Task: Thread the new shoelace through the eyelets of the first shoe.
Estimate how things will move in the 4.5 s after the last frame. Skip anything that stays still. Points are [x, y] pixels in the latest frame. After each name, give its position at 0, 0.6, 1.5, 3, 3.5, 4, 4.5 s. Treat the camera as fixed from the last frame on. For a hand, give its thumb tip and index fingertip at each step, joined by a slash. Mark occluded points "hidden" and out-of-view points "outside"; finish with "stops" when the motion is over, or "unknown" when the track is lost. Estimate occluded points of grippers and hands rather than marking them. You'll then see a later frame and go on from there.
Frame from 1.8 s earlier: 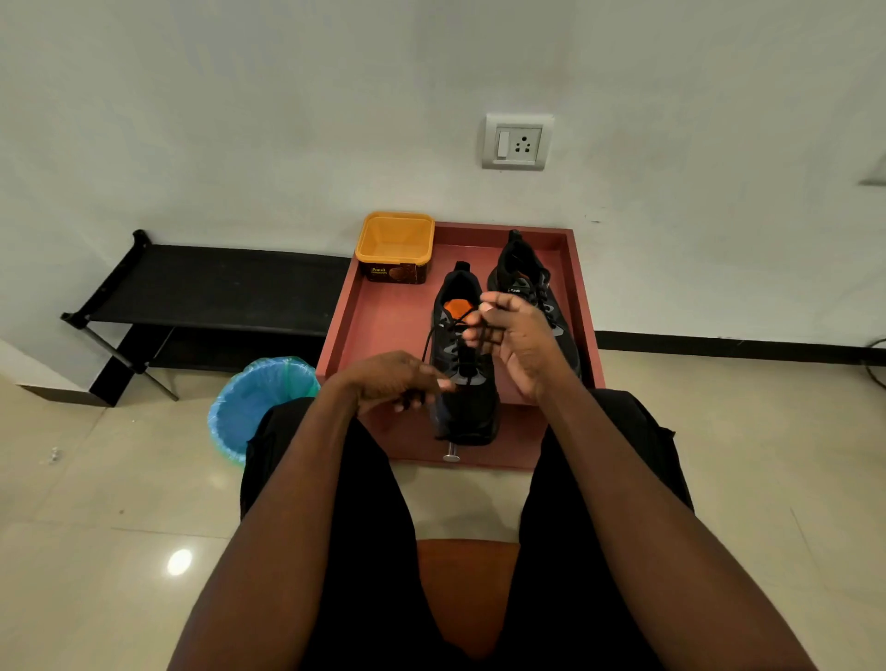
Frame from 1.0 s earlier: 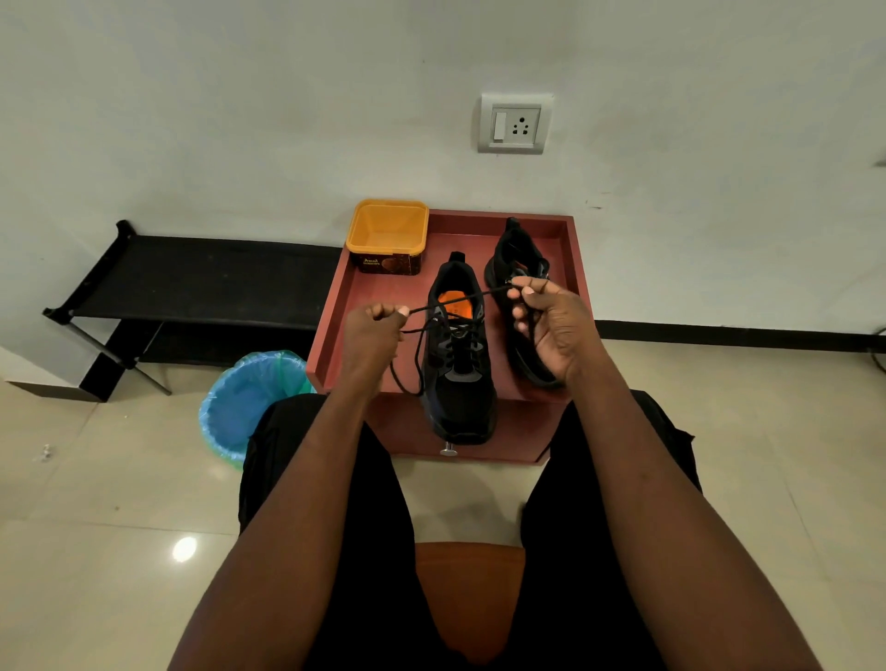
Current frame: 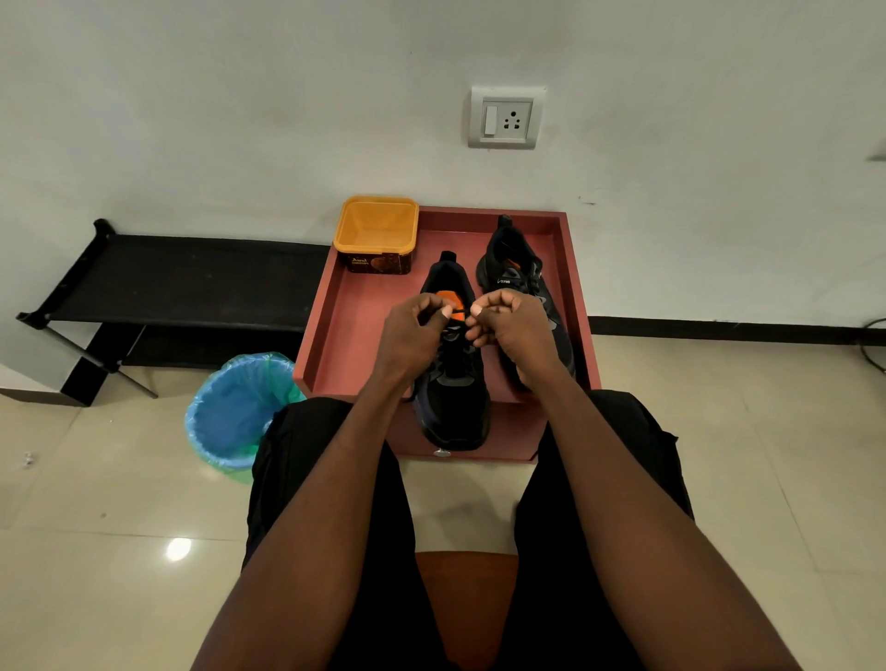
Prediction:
black shoelace: [457, 324] [465, 316] [465, 324] [465, 323] [448, 327] [451, 327] [453, 355]
left hand: [445, 308]/[454, 308] [465, 301]/[464, 306] [458, 314]/[458, 316] [463, 359]/[433, 299] [416, 329]/[419, 334] [404, 335]/[402, 335] [442, 381]/[438, 366]
right hand: [478, 312]/[473, 314] [480, 302]/[481, 299] [481, 338]/[468, 331] [527, 306]/[517, 303] [486, 327]/[477, 333] [516, 327]/[505, 323] [473, 376]/[472, 373]

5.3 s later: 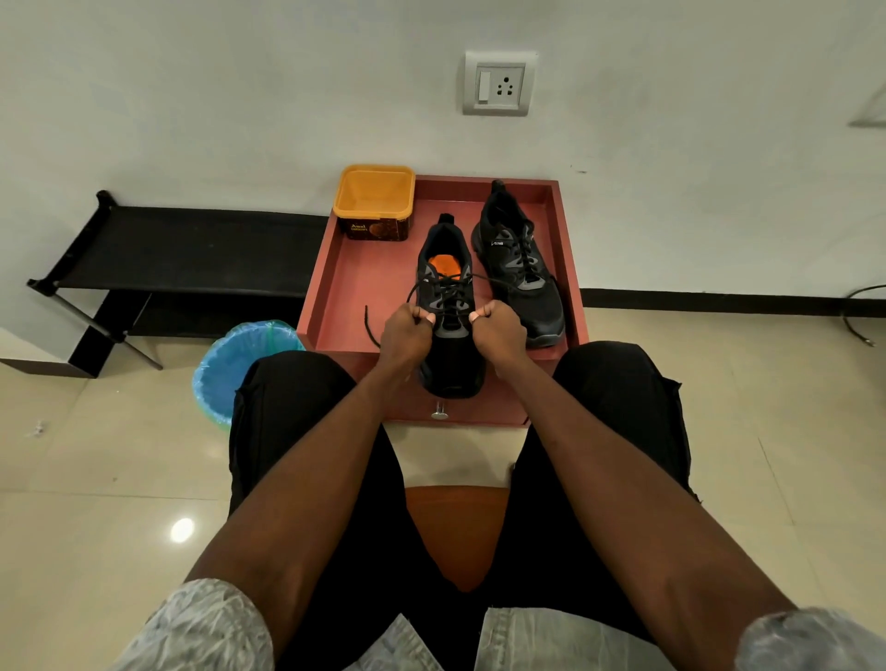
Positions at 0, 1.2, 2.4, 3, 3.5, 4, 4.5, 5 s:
left hand: [430, 316]/[429, 321] [439, 318]/[436, 316] [421, 315]/[419, 322] [418, 322]/[420, 328] [425, 315]/[431, 308] [420, 303]/[425, 302] [432, 306]/[428, 318] [429, 307]/[430, 311]
right hand: [475, 315]/[475, 324] [460, 317]/[461, 315] [479, 315]/[476, 320] [475, 319]/[474, 331] [467, 313]/[460, 309] [475, 310]/[467, 307] [467, 307]/[462, 312] [455, 314]/[453, 314]

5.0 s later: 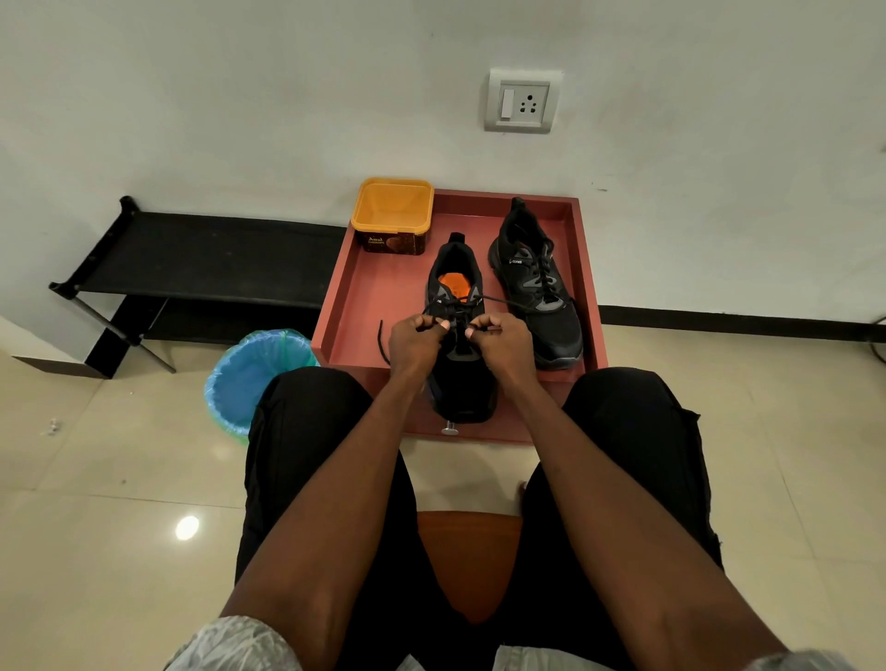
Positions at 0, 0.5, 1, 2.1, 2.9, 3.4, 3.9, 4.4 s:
left hand: [444, 325]/[446, 329] [442, 322]/[443, 331] [430, 324]/[432, 329] [429, 308]/[431, 310] [437, 310]/[438, 319] [440, 309]/[440, 318] [427, 313]/[430, 323] [433, 331]/[445, 315]
right hand: [471, 333]/[469, 333] [477, 326]/[481, 335] [494, 332]/[495, 332] [493, 318]/[488, 315] [476, 316]/[477, 320] [476, 313]/[478, 322] [491, 322]/[490, 329] [493, 327]/[480, 318]

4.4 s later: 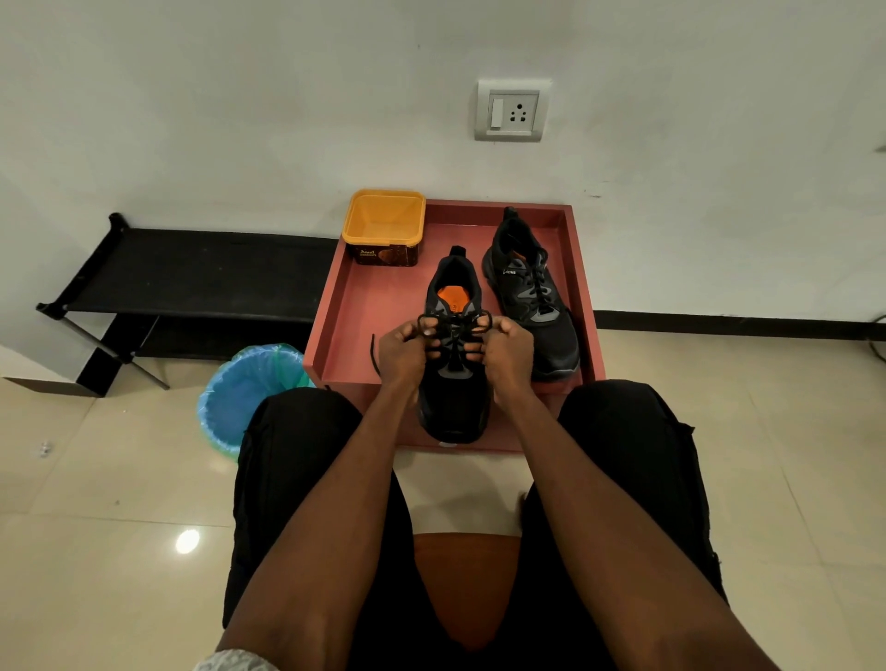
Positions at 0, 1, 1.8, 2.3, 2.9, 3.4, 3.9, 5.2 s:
left hand: [427, 346]/[439, 329] [414, 311]/[413, 315] [434, 316]/[439, 329] [420, 322]/[427, 329] [422, 331]/[420, 322] [353, 313]/[355, 304] [419, 326]/[428, 317] [401, 304]/[405, 318]
right hand: [488, 340]/[474, 332] [493, 322]/[493, 317] [471, 322]/[473, 331] [496, 329]/[491, 322] [488, 331]/[484, 316] [552, 311]/[549, 300] [486, 327]/[481, 322] [495, 311]/[491, 322]

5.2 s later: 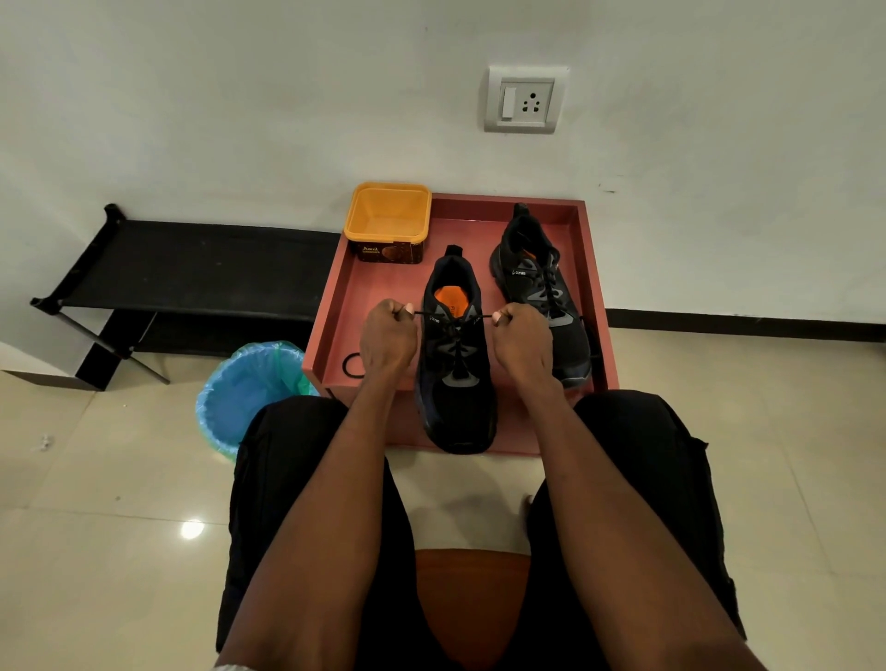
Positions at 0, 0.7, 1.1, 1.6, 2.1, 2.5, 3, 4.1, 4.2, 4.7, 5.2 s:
black shoelace: [453, 320] [457, 334] [467, 275] [475, 147] [471, 144] [457, 139] [480, 152] [436, 250] [450, 256] [457, 280] [451, 301]
left hand: [404, 306]/[409, 322] [398, 244]/[396, 248] outside outside outside outside [364, 81]/[365, 77] [403, 256]/[401, 255] [423, 273]/[419, 263] [438, 277]/[446, 285] [427, 306]/[442, 304]
right hand: [503, 315]/[499, 326] [535, 246]/[527, 249] outside outside outside outside [471, 108]/[487, 123] [472, 256]/[478, 268] [472, 256]/[479, 264] [470, 261]/[463, 271] [439, 304]/[438, 299]

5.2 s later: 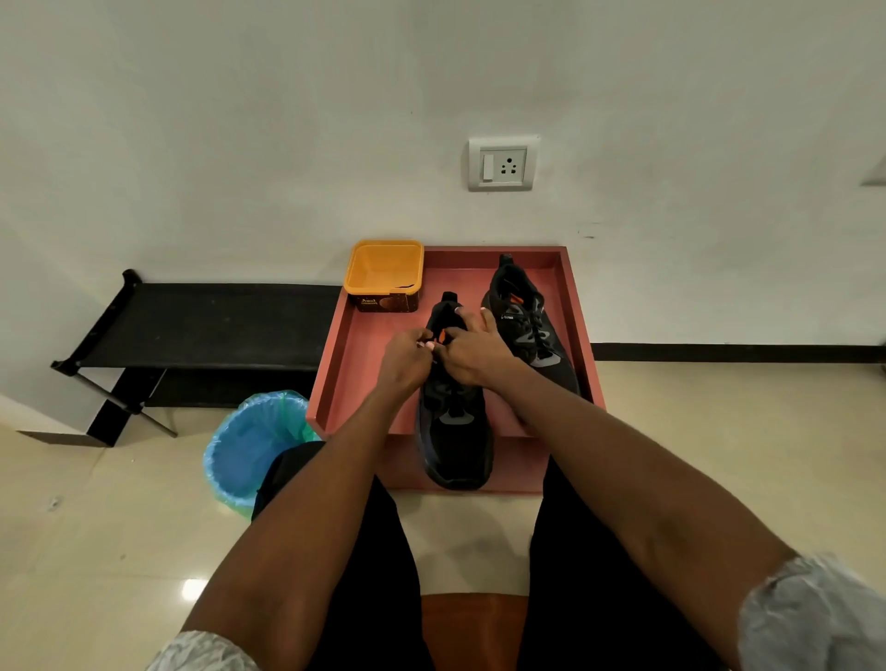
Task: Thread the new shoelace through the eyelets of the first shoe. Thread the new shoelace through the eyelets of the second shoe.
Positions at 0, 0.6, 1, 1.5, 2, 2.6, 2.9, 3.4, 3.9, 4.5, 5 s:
black sneaker with orange insole: [454, 397] [448, 394] [378, 377] [364, 369] stops
black sneaker with orange insole: [530, 333] [530, 333] [530, 333] [530, 333] [528, 342] [482, 383] [475, 386] stops
black shoelace: [443, 349] [368, 350] stops
black shoelace: [534, 325] [534, 325] [534, 325] [534, 325] [534, 325] [534, 325] [534, 325] [472, 352] [475, 342] [462, 461] [466, 383]
left hand: [422, 353]/[436, 351] [422, 401]/[419, 404] [362, 391]/[355, 396] [389, 366]/[380, 347] [476, 388]/[461, 351] [468, 407]/[457, 403] [461, 394]/[448, 394] [449, 339]/[451, 342] [426, 344]/[429, 351] [448, 378]/[453, 386] [414, 385]/[413, 361]
right hand: [433, 351]/[433, 346] [431, 393]/[449, 392] [366, 377]/[393, 375] [426, 365]/[436, 367] [530, 366]/[558, 355] [474, 435]/[495, 397] [495, 392]/[503, 395] [472, 338]/[482, 326] [480, 319]/[487, 324] [502, 498]/[474, 489] [486, 379]/[510, 397]

